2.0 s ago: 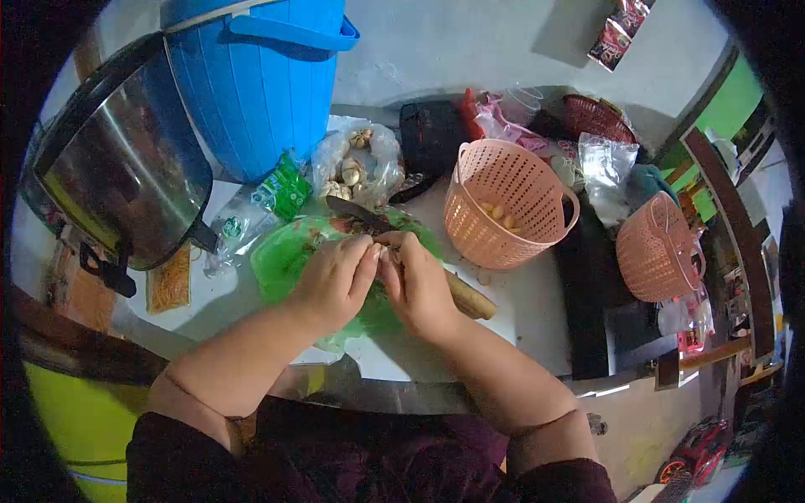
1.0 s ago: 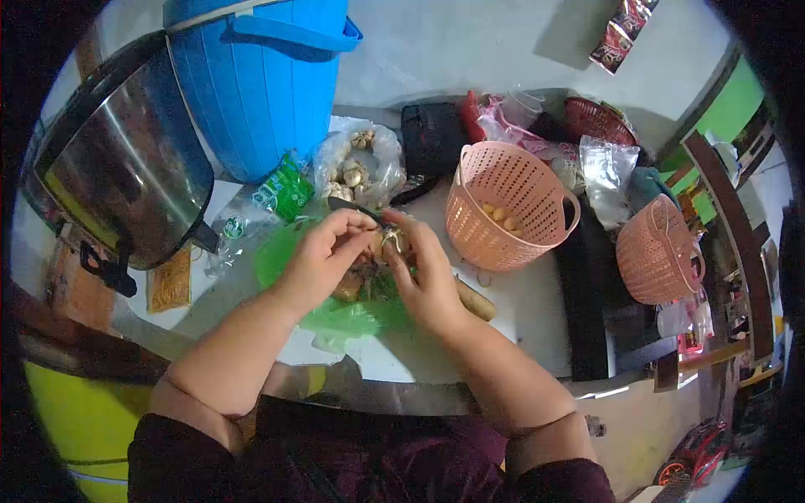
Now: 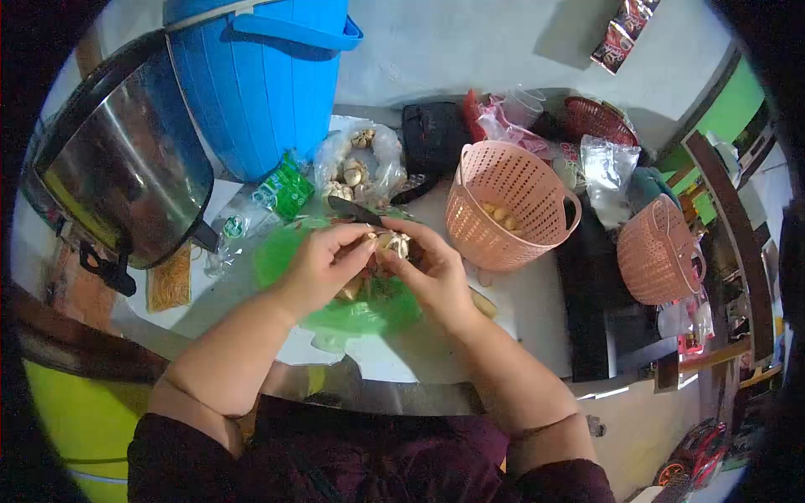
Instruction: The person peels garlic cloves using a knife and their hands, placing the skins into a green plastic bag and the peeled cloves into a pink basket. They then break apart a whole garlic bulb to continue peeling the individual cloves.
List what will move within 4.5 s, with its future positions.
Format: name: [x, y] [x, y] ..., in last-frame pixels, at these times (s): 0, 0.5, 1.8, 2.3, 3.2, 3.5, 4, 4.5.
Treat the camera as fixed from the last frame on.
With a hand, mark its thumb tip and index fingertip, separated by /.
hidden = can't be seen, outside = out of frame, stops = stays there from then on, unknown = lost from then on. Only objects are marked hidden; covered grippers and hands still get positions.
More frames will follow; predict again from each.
large dark knife with wooden handle: [377, 221] [377, 221] [377, 221] [377, 221] [377, 221] [377, 221] [377, 221] [417, 208]
garlic clove: hidden hidden [365, 217] [370, 228] [375, 239] [375, 233] [358, 215] [366, 222]
left hand: [370, 250]/[374, 235] [374, 258]/[387, 238] [357, 226]/[365, 205] [364, 239]/[371, 222] [366, 241]/[374, 230] [365, 240]/[375, 223] [352, 220]/[358, 208] [356, 232]/[364, 213]
right hand: [386, 258]/[386, 223] [398, 254]/[389, 224] [409, 248]/[411, 233] [398, 265]/[396, 240] [398, 253]/[398, 235] [413, 255]/[413, 237] [426, 285]/[433, 244] [419, 243]/[433, 206]

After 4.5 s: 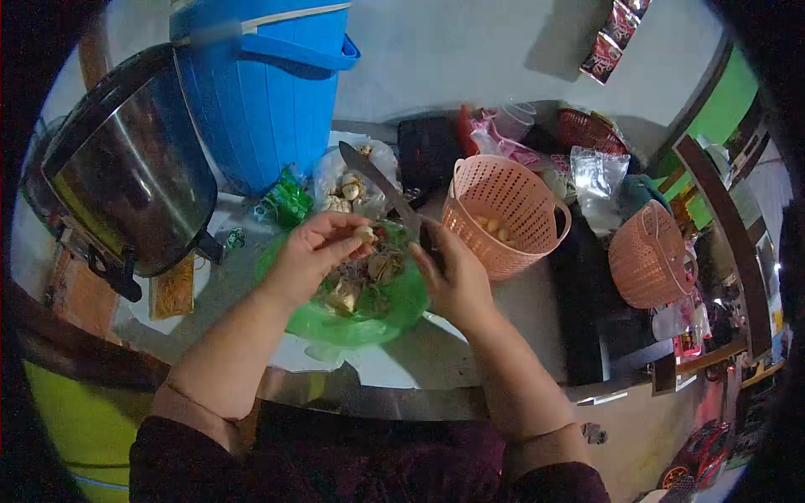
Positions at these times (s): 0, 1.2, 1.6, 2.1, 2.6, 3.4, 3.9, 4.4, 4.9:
large dark knife with wooden handle: [410, 220] [374, 260] [372, 260] [377, 242] [382, 248] [411, 238] [379, 252] [375, 247] [366, 264]
garlic clove: [364, 234] hidden hidden hidden [367, 246] [343, 208] [343, 209] [354, 218] [365, 230]
left hand: [355, 243]/[362, 226] [355, 257]/[366, 236] [351, 256]/[362, 236] [356, 250]/[366, 234] [359, 258]/[367, 234] [322, 209]/[337, 199] [331, 219]/[335, 196] [335, 223]/[345, 207] [340, 232]/[356, 219]
right hand: [414, 254]/[427, 219] [391, 295]/[374, 243] [388, 289]/[373, 244] [391, 272]/[391, 229] [391, 271]/[377, 240] [418, 248]/[405, 225] [392, 277]/[380, 253] [392, 278]/[384, 240] [382, 291]/[374, 242]

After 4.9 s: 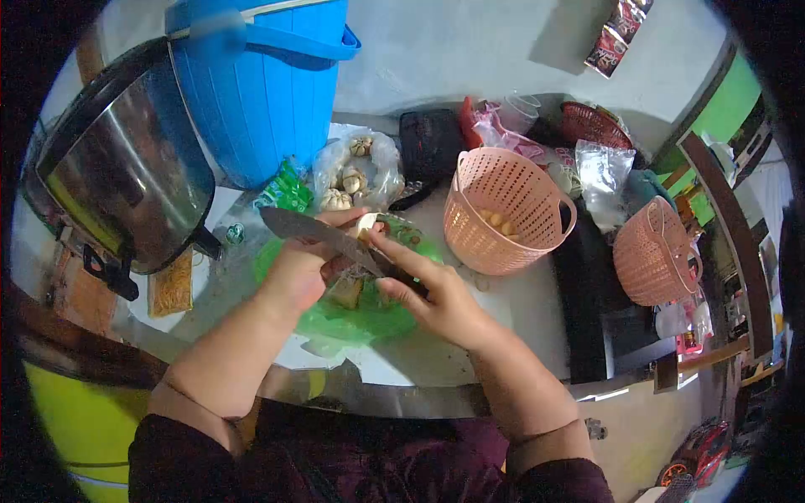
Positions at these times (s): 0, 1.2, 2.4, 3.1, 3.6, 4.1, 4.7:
large dark knife with wooden handle: [369, 260] [374, 253] [410, 234] [359, 267] [377, 255] [379, 244] [381, 241]
garlic clove: [366, 224] [369, 225] [350, 211] [354, 212] [362, 220] stops
right hand: [384, 288]/[376, 237] [386, 278]/[379, 231] [420, 246]/[405, 219] [383, 296]/[361, 255] [389, 280]/[402, 214] [392, 274]/[402, 217] [393, 271]/[407, 211]

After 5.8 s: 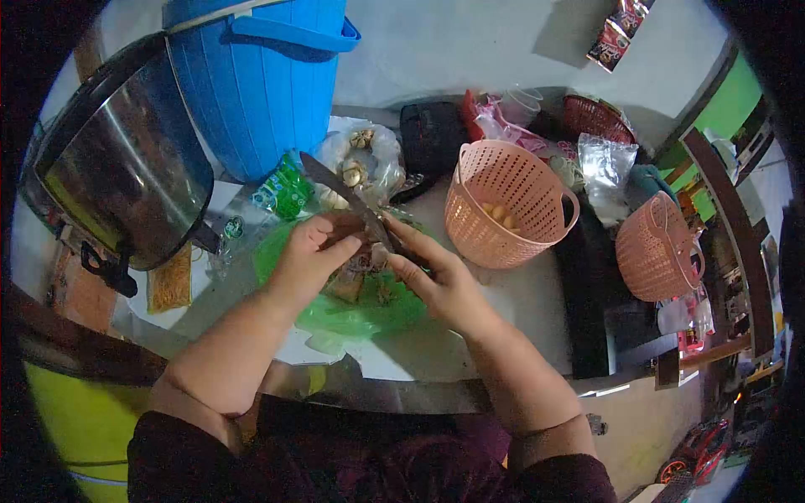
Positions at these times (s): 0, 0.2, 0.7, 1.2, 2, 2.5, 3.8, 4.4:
left hand: [354, 243]/[365, 221] [358, 240]/[365, 219] [359, 242]/[368, 215] [359, 244]/[372, 223] [358, 237]/[374, 220] [349, 239]/[357, 221] [346, 236]/[365, 223] [348, 223]/[370, 220]
right hand: [390, 266]/[389, 220] [397, 262]/[384, 227] [397, 260]/[382, 225] [405, 254]/[384, 234] [405, 256]/[383, 226] [388, 277]/[388, 215] [394, 273]/[387, 218] [404, 257]/[385, 236]

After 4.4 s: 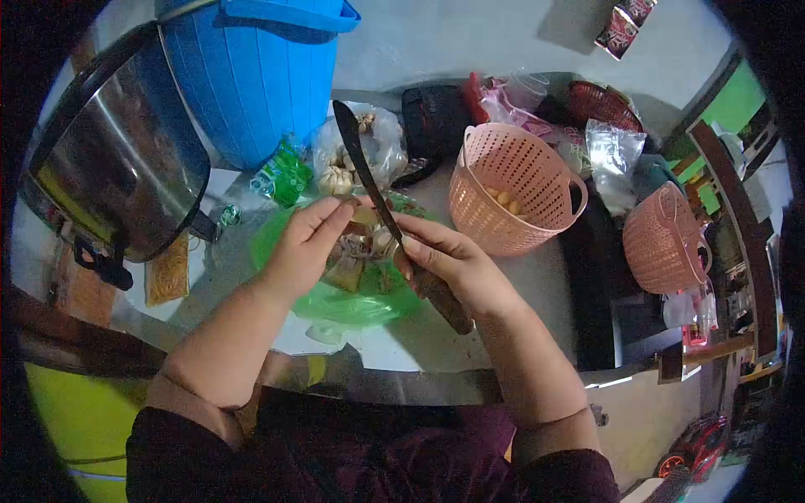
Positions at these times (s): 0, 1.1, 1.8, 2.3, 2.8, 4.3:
large dark knife with wooden handle: [392, 226] [379, 226] [377, 231] [394, 223] [373, 236] [363, 249]
left hand: [348, 208]/[371, 204] [357, 230]/[376, 207] [355, 227]/[372, 200] [364, 224]/[372, 213] [355, 235]/[369, 213] [351, 243]/[360, 206]
right hand: [407, 243]/[387, 220] [397, 256]/[390, 208] [396, 263]/[386, 209] [410, 247]/[389, 215] [400, 265]/[387, 214] [391, 277]/[379, 217]

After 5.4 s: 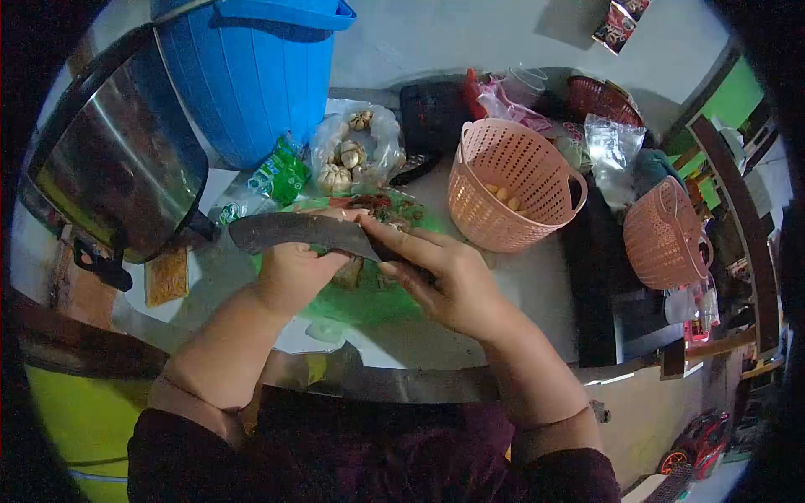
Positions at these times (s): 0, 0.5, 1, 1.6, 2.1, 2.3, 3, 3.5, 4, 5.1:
large dark knife with wooden handle: [360, 243] [388, 214] [368, 231] [402, 210] [372, 223] [380, 224] [395, 215] [393, 222] stops
garlic clove: hidden [365, 223] [356, 210] [346, 195] [354, 216] [358, 224] [340, 185] [336, 186] [341, 187] [370, 212]
left hand: [355, 252]/[354, 215] [354, 240]/[349, 218] [355, 244]/[357, 223] [345, 213]/[345, 184] [352, 230]/[367, 200] [350, 227]/[366, 198] [328, 196]/[343, 178] [327, 189]/[338, 171] [327, 188]/[336, 175] [355, 227]/[359, 204]
right hand: [394, 278]/[380, 225] [404, 251]/[387, 206] [394, 262]/[378, 210] [411, 233]/[400, 198] [394, 259]/[385, 201] [396, 256]/[382, 206] [408, 240]/[389, 205] [409, 233]/[389, 231] [410, 230]/[396, 211] [402, 241]/[383, 209]

